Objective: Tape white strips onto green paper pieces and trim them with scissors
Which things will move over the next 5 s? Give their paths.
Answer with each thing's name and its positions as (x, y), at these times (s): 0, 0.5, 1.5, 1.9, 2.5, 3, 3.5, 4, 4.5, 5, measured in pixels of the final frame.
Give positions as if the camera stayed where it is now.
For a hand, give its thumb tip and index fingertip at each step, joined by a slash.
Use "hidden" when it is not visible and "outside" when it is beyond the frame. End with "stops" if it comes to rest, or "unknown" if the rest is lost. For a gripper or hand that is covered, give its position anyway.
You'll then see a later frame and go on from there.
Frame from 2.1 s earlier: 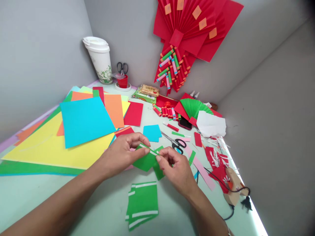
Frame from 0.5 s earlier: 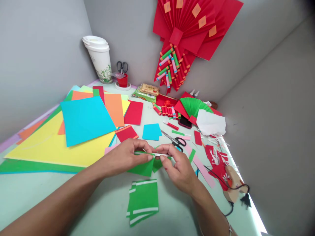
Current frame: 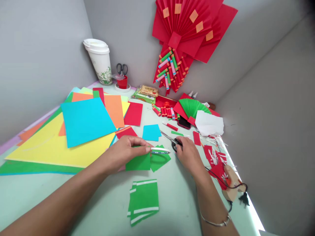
green paper square with white tape strips: (139, 161) (139, 158) (137, 150) (140, 153) (140, 153) (139, 153) (136, 150) (143, 163) (147, 149) (151, 148)
thin roll of white tape: (160, 151) (158, 146) (153, 134) (154, 134) (154, 134) (154, 133) (151, 130) (162, 146) (160, 147) (162, 148)
black-handled scissors: (173, 141) (176, 140) (155, 158) (154, 156) (154, 155) (155, 156) (176, 138) (171, 141) (174, 140) (174, 140)
left hand: (155, 148)/(153, 151) (152, 144)/(151, 147) (145, 134)/(140, 139) (147, 137)/(144, 143) (148, 138)/(144, 143) (148, 137)/(143, 142) (146, 134)/(141, 140) (156, 149)/(151, 152) (151, 141)/(146, 141) (153, 139)/(147, 142)
right hand: (179, 144)/(174, 138) (179, 146)/(176, 137) (156, 166)/(149, 156) (154, 165)/(147, 154) (154, 162)/(147, 154) (157, 161)/(148, 152) (177, 145)/(172, 137) (168, 147)/(163, 137) (166, 147)/(160, 141) (159, 150)/(158, 139)

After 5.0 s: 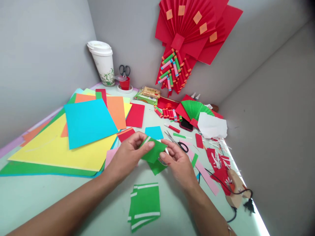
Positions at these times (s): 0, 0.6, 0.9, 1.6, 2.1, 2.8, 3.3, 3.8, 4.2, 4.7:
green paper square with white tape strips: (153, 150) (152, 160) (153, 165) (145, 169) (151, 165) (143, 147) (149, 149) (149, 150) (149, 150) (147, 148)
thin roll of white tape: (164, 151) (159, 149) (158, 146) (162, 155) (161, 157) (163, 156) (161, 155) (160, 155) stops
left hand: (155, 142)/(149, 145) (154, 149)/(150, 151) (156, 150)/(155, 148) (156, 152)/(151, 155) (154, 154)/(155, 153) (145, 134)/(144, 135) (157, 147)/(157, 148) (157, 148)/(159, 148) (157, 148)/(158, 148) (155, 145)/(154, 148)
right hand: (160, 153)/(160, 141) (164, 152)/(159, 146) (163, 153)/(158, 146) (158, 159)/(154, 150) (162, 158)/(160, 160) (167, 156)/(167, 162) (161, 156)/(160, 158) (160, 156)/(160, 158) (160, 157)/(159, 158) (161, 155)/(155, 153)

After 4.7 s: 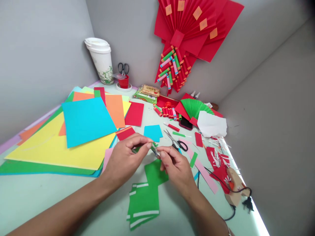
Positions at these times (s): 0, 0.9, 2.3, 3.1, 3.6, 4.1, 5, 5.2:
green paper square with white tape strips: (146, 147) (145, 146) (145, 153) (149, 153) (148, 156) (151, 158) (150, 162) (150, 162)
thin roll of white tape: (157, 154) hidden (166, 156) hidden hidden (172, 159) hidden hidden
left hand: (154, 144)/(154, 146) (147, 137)/(146, 138) (146, 135)/(145, 137) (153, 143)/(149, 145) (151, 144)/(148, 144) (155, 149)/(152, 146) (155, 152)/(152, 149) (154, 154)/(151, 150)
right hand: (160, 154)/(154, 152) (161, 158)/(153, 156) (159, 158)/(156, 152) (160, 156)/(158, 157) (162, 155)/(160, 158) (160, 157)/(164, 158) (165, 158)/(164, 162) (165, 158)/(164, 162)

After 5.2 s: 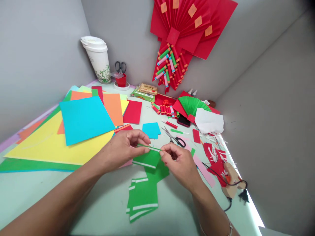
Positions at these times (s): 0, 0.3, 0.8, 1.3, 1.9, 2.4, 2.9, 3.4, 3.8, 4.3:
green paper square with white tape strips: (147, 157) (147, 157) (144, 163) (144, 163) (141, 156) (138, 152) (133, 144) (137, 150) stops
thin roll of white tape: hidden hidden (165, 159) (161, 152) (158, 143) (154, 141) (148, 131) (153, 138) stops
black-handled scissors: (174, 139) (174, 139) (174, 139) (174, 139) (173, 140) (171, 139) (158, 157) (155, 154) (154, 153) (162, 147)
left hand: (152, 149)/(149, 146) (150, 151)/(151, 145) (153, 154)/(150, 156) (155, 152)/(151, 157) (152, 142)/(148, 146) (147, 138)/(144, 142) (140, 129)/(137, 133) (144, 135)/(141, 140) stops
right hand: (162, 154)/(161, 157) (162, 154)/(161, 157) (159, 158)/(153, 146) (160, 155)/(152, 145) (176, 145)/(173, 137) (173, 143)/(172, 133) (160, 164)/(152, 152) (154, 159)/(148, 151) (153, 159)/(147, 150) (166, 153)/(158, 147)

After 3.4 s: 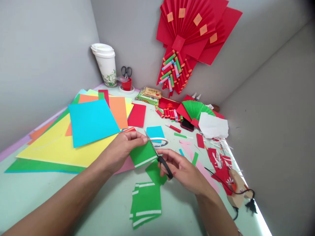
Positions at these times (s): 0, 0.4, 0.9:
black-handled scissors: (160, 159) (159, 158) (167, 152)
right hand: (160, 164)/(153, 155) (158, 164)/(152, 154) (171, 158)/(163, 151)

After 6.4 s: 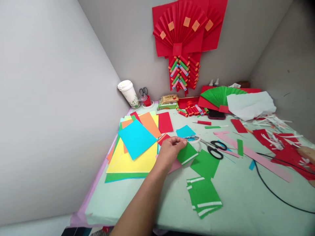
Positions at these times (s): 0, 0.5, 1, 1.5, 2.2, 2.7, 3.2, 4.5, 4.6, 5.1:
green paper square with white tape strips: (187, 153) (185, 153) (187, 157) (193, 187) stops
thin roll of white tape: (192, 139) (191, 141) (205, 142) (211, 137) (210, 139) (208, 141) (208, 140) (201, 145) (201, 147) (203, 149)
plain green paper square: (205, 165) (205, 165) (205, 165) (205, 165) (205, 165) (205, 164) (204, 161) (196, 156) (195, 156) (193, 155)
left hand: (189, 141)/(187, 144) (186, 140)/(185, 143) (190, 145)/(187, 148) (210, 172)/(200, 170) (203, 165)/(196, 153) (206, 170)/(200, 153) (199, 157)/(196, 154) (197, 148)/(192, 151) (197, 147)/(191, 150) (195, 145)/(189, 145)

